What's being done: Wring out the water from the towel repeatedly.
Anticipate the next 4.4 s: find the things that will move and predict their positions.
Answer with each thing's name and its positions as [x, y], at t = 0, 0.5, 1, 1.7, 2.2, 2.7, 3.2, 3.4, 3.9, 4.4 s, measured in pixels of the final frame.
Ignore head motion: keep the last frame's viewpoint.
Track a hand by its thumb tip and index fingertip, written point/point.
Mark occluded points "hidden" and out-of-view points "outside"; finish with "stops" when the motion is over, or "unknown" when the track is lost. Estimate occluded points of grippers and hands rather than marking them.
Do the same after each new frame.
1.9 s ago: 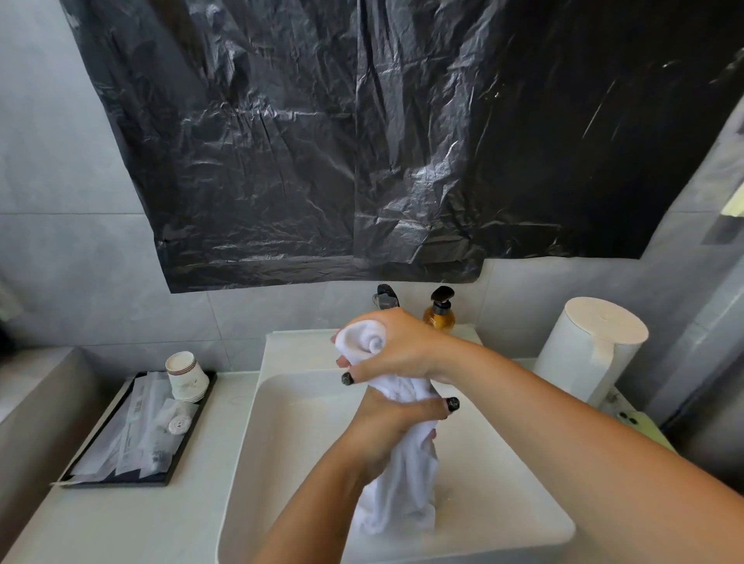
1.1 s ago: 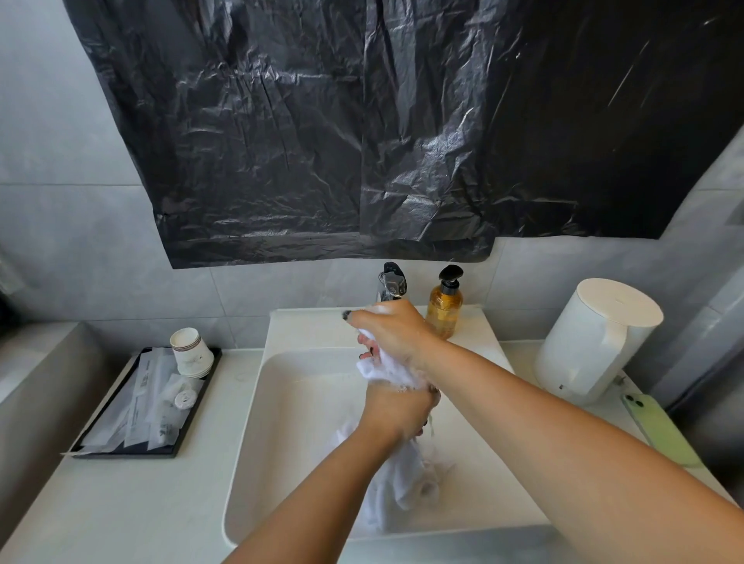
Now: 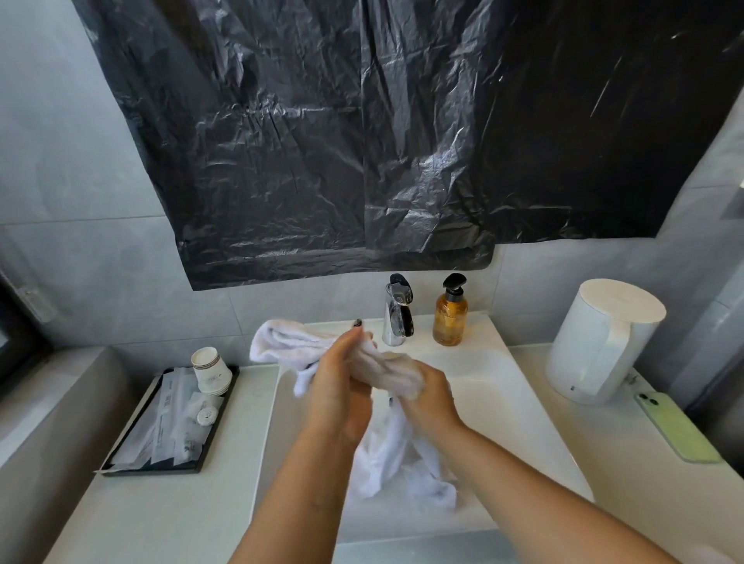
white towel with orange logo: [378, 390] [403, 375] [384, 387] [371, 405] [379, 435] [386, 456] [382, 434] [382, 426] [389, 411] [385, 438]
left hand: [367, 331]/[373, 333] [382, 361]/[342, 306] [405, 348]/[399, 336] [397, 387]/[398, 358] [422, 409]/[420, 390] [401, 409]/[397, 386] [387, 397]/[397, 384] [402, 382]/[407, 368] [417, 376]/[403, 370] [415, 397]/[403, 390]
right hand: [389, 386]/[389, 382] [397, 295]/[386, 295] [378, 313]/[361, 290] [425, 360]/[379, 295] [418, 370]/[392, 363] [425, 422]/[428, 417] [414, 432]/[417, 425] [412, 418]/[413, 409] [440, 360]/[403, 305] [412, 359]/[396, 349]

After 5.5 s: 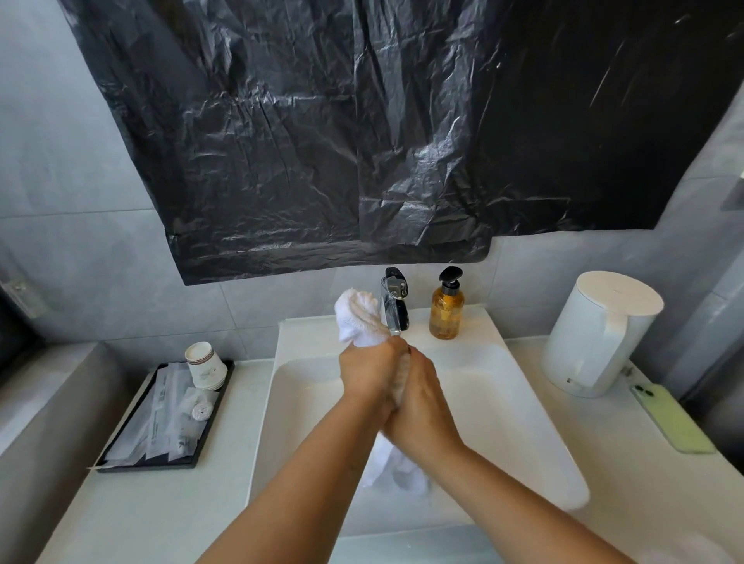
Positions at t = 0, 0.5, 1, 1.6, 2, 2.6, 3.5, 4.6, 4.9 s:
white towel with orange logo: [384, 390] [388, 384] [385, 341] [391, 318] [388, 364] [374, 408] [390, 417] [376, 351] [379, 370]
left hand: [405, 340]/[391, 335] [388, 333]/[402, 304] [407, 321]/[398, 283] [394, 355]/[406, 371] [390, 354]/[408, 371] [388, 395]/[417, 368] [404, 385]/[401, 374] [370, 312]/[376, 314] [391, 354]/[384, 354]
right hand: [366, 396]/[390, 349] [362, 371]/[365, 370] [363, 334]/[351, 315] [373, 298]/[384, 274] [385, 321]/[381, 297] [397, 344]/[353, 317] [334, 324]/[343, 343] [413, 370]/[383, 377] unknown

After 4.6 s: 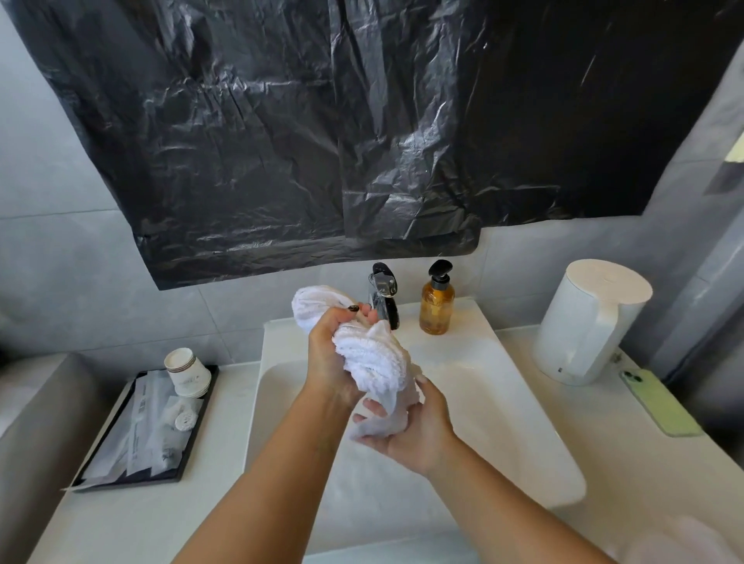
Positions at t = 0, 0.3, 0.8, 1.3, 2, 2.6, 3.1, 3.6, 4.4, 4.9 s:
white towel with orange logo: [366, 355] [371, 375] [366, 402] [344, 409] [353, 424] [325, 389] [325, 379] [356, 368] [380, 320] [406, 274]
left hand: [358, 315]/[365, 318] [383, 359]/[375, 358] [379, 382]/[373, 387] [341, 382]/[366, 381] [395, 421]/[397, 401] [356, 373]/[353, 371] [364, 370]/[346, 356] [384, 402]/[388, 375] [306, 189]/[393, 216] [404, 186]/[388, 162]

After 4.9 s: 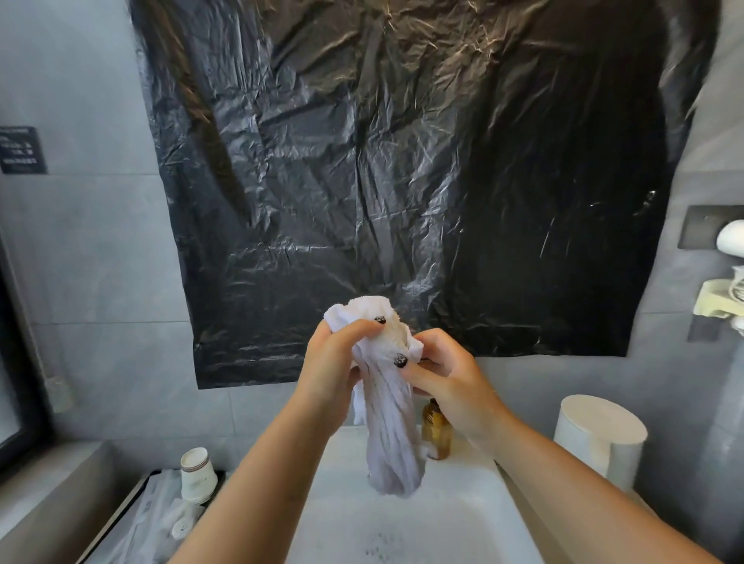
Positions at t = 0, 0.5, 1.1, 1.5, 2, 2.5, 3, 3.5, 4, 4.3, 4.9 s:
white towel with orange logo: [381, 390] [384, 391] [367, 397] [392, 416] [390, 392] [390, 409] [379, 401] [366, 439] [378, 418] [367, 436] [386, 453]
left hand: [379, 330]/[377, 312] [379, 316]/[361, 306] [355, 267]/[372, 264] [366, 318]/[361, 282] [302, 313]/[315, 313] [301, 301]/[286, 283] [295, 310]/[280, 281] [289, 304]/[284, 300] [265, 309]/[259, 317] [261, 323]/[254, 334] [347, 334]/[356, 342]
right hand: [392, 360]/[397, 347] [429, 389]/[420, 395] [360, 315]/[382, 285] [396, 274]/[404, 291] [437, 294]/[445, 289] [485, 304]/[490, 295] [513, 337]/[505, 339] [481, 386]/[467, 385] [493, 344]/[482, 342] [474, 362]/[479, 367] [391, 334]/[392, 342]

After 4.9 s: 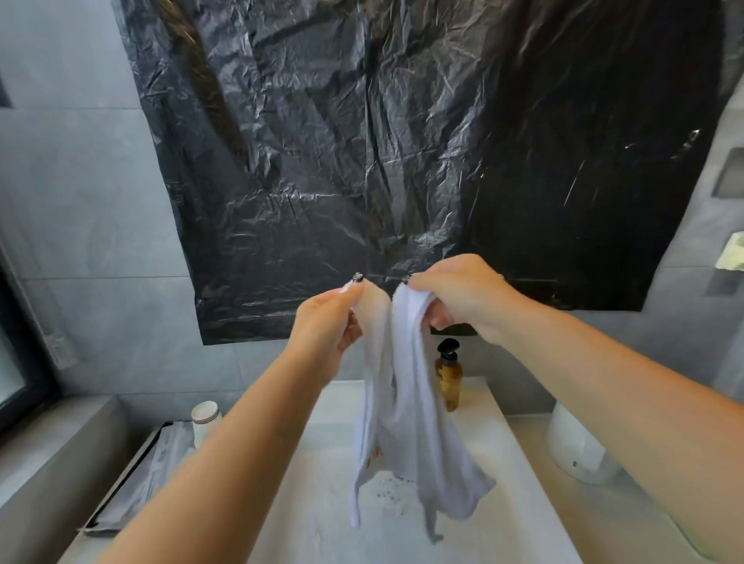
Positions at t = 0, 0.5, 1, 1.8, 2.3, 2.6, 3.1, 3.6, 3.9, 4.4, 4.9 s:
white towel with orange logo: [407, 407] [359, 422] [369, 419] [360, 421] [368, 410] [377, 412] [364, 427] [366, 425] [368, 431] [394, 473] [364, 422]
left hand: [362, 285]/[372, 294] [357, 335]/[373, 323] [312, 336]/[325, 333] [380, 321]/[379, 296] [364, 330]/[361, 303] [402, 412]/[408, 388] [386, 381]/[382, 386] [368, 387]/[380, 351] [387, 428]/[394, 396] [426, 448]/[428, 443] [388, 411]/[380, 389]
right hand: [412, 285]/[412, 294] [383, 369]/[384, 349] [411, 319]/[420, 317] [387, 316]/[363, 287] [371, 329]/[381, 307] [361, 284]/[379, 276] [434, 374]/[461, 364] [380, 380]/[378, 351] [354, 370]/[344, 322] [347, 403]/[357, 401] [378, 402]/[359, 426]

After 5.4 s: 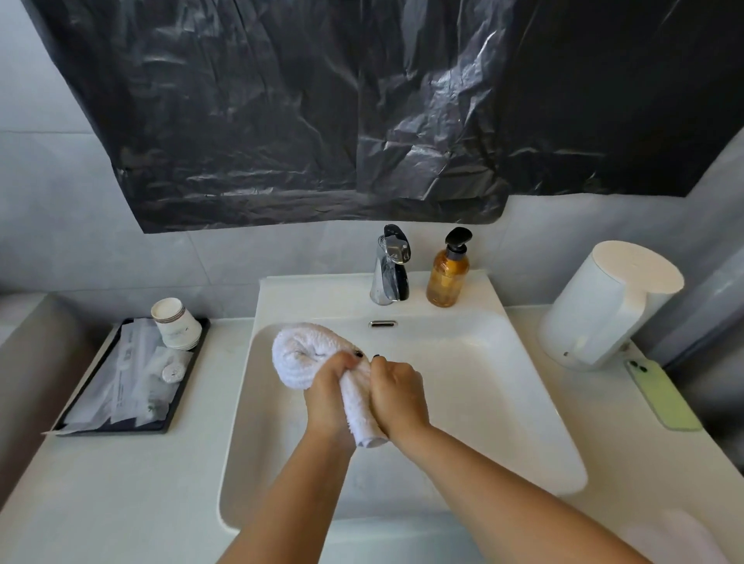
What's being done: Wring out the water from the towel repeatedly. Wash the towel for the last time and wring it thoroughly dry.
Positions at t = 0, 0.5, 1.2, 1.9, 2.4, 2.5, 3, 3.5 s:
white towel with orange logo: [337, 374] [294, 437] [299, 438] [302, 441] [298, 439] [296, 439] [298, 443] [331, 421]
left hand: [363, 361]/[360, 374] [307, 411]/[320, 424] [315, 411]/[324, 427] [320, 418]/[333, 440] [310, 414]/[328, 438] [313, 414]/[329, 439] [314, 417]/[324, 425] [357, 411]/[355, 416]
right hand: [379, 357]/[371, 391] [377, 417]/[388, 392] [378, 414]/[385, 403] [408, 326]/[412, 332] [406, 248]/[414, 256] [407, 233]/[414, 243] [374, 323]/[374, 321] [368, 318]/[366, 334]

